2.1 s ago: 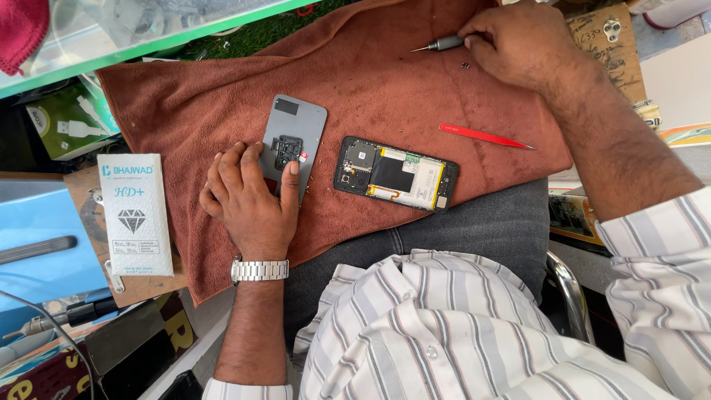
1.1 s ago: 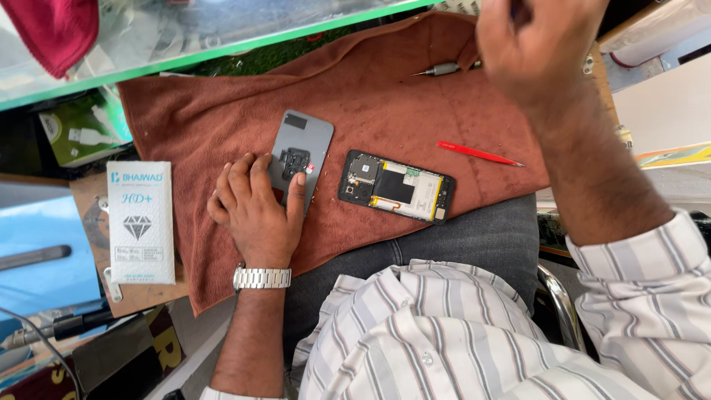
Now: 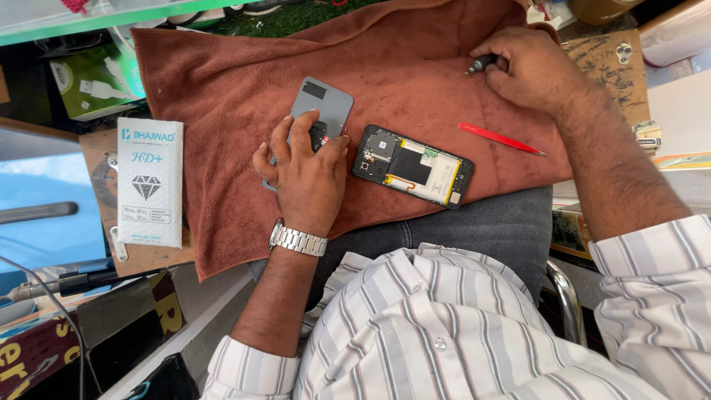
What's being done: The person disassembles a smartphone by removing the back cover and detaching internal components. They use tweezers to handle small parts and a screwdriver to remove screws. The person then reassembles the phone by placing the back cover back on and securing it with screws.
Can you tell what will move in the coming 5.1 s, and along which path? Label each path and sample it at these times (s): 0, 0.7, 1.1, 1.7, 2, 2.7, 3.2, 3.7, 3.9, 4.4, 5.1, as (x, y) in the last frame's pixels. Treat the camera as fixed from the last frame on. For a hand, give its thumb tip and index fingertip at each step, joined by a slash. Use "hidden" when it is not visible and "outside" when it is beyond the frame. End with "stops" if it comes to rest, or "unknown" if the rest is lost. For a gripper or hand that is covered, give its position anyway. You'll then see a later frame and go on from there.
grey precision screwdriver: (484, 62) (457, 110) (431, 117) (497, 216) (531, 206) (419, 141) (426, 138) (443, 138) (442, 137) (430, 145) (426, 147)
left hand: (341, 151)/(343, 147) (383, 147)/(375, 144) (389, 156)/(380, 149) (465, 233)/(462, 227) (497, 224)/(486, 208) (302, 147)/(296, 137) (352, 155)/(348, 145) (399, 167)/(396, 160) (401, 161)/(394, 155) (396, 163)/(390, 156) (321, 169)/(312, 145)
right hand: (492, 69)/(479, 55) (452, 113)/(443, 109) (415, 129)/(461, 76) (486, 227)/(519, 191) (513, 211)/(557, 176) (405, 154)/(433, 112) (418, 149)/(441, 108) (437, 143)/(474, 102) (437, 144)/(476, 105) (427, 155)/(456, 117) (420, 156)/(438, 123)

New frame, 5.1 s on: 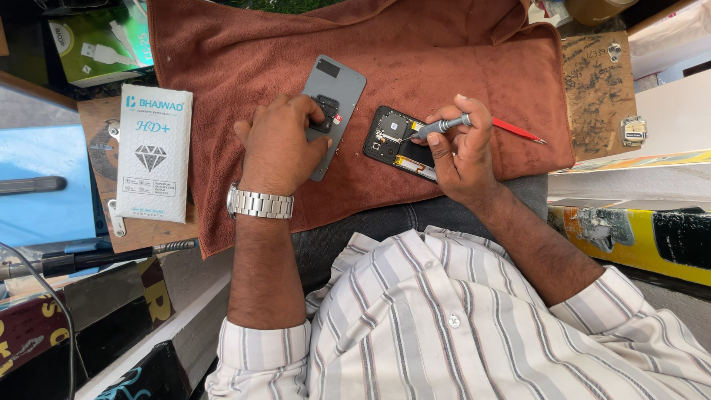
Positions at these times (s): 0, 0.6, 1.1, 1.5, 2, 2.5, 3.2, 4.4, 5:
grey precision screwdriver: (438, 128) (415, 124) (408, 119) (409, 116) (414, 120) (411, 124) (448, 148) (448, 175) (441, 147)
left hand: (328, 147)/(320, 122) (333, 156)/(337, 140) (335, 147)/(340, 138) (336, 146)/(340, 137) (338, 140)/(340, 134) (336, 134)/(340, 129) (368, 125)/(369, 119) (389, 118)/(396, 96) (380, 119)/(380, 120)
right hand: (431, 137)/(454, 101) (417, 124)/(414, 117) (409, 124)/(398, 96) (409, 123)/(405, 102) (414, 130)/(405, 100) (408, 131)/(399, 96) (442, 112)/(439, 97) (430, 125)/(424, 137) (462, 90)/(454, 116)

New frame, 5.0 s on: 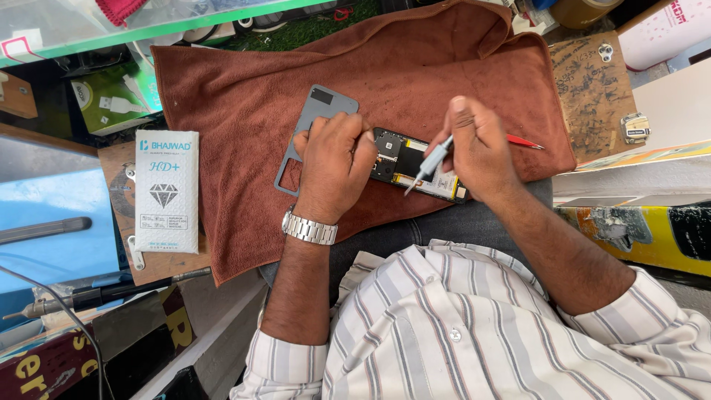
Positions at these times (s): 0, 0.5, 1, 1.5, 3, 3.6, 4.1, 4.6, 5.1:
grey precision screwdriver: (433, 161) (429, 125) (416, 127) (395, 126) (381, 119) (380, 121) (381, 118) (386, 113) (390, 115)
left hand: (372, 140)/(372, 141) (378, 145)/(377, 140) (378, 146)/(376, 139) (381, 151)/(380, 130) (316, 144)/(314, 139) (348, 134)/(348, 129) (357, 129)/(346, 128) (368, 138)/(361, 133) (368, 140)/(361, 139)
right hand: (447, 107)/(442, 131) (423, 127)/(451, 111) (412, 135)/(426, 118) (395, 129)/(403, 122) (381, 109)/(364, 85) (382, 117)/(364, 90) (377, 114)/(367, 90) (377, 116)/(378, 97) (386, 116)/(381, 94)

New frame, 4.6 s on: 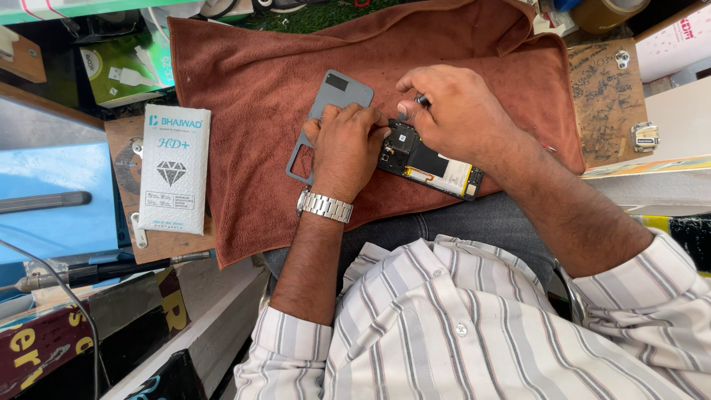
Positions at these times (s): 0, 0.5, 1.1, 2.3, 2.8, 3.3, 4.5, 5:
grey precision screwdriver: (412, 108) (416, 110) (406, 123) (390, 134) (385, 131) (383, 134) (382, 140) (421, 123)
left hand: (388, 132)/(381, 126) (388, 134)/(381, 132) (378, 151)/(382, 143) (377, 159)/(381, 145) (337, 154)/(339, 146) (344, 168)/(347, 160) (376, 150)/(375, 143) (391, 152)/(384, 147)
right hand: (403, 109)/(405, 90) (412, 110)/(409, 88) (405, 132)/(391, 116) (389, 146)/(385, 131) (387, 133)/(375, 107) (388, 133)/(387, 117) (384, 134)/(380, 126) (420, 115)/(414, 100)

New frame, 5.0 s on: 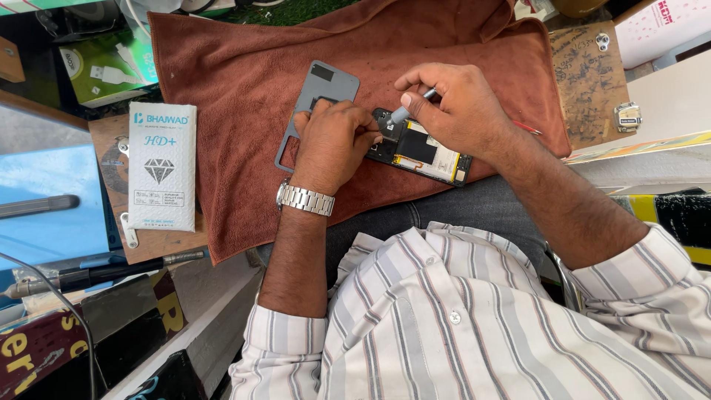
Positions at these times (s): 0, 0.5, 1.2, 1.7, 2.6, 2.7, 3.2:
grey precision screwdriver: (408, 109) (425, 110) (414, 112) (409, 109) stops
left hand: (380, 139)/(373, 135) (405, 149)/(407, 122) (378, 133)/(377, 118) (330, 146)/(329, 137) (345, 119)/(335, 122) (351, 117)/(341, 130) (361, 139)/(352, 134)
right hand: (406, 100)/(400, 85) (431, 113)/(416, 96) (416, 110)/(406, 81) (415, 104)/(409, 86) (405, 98)/(403, 88) (410, 100)/(402, 79) (410, 99)/(406, 89)

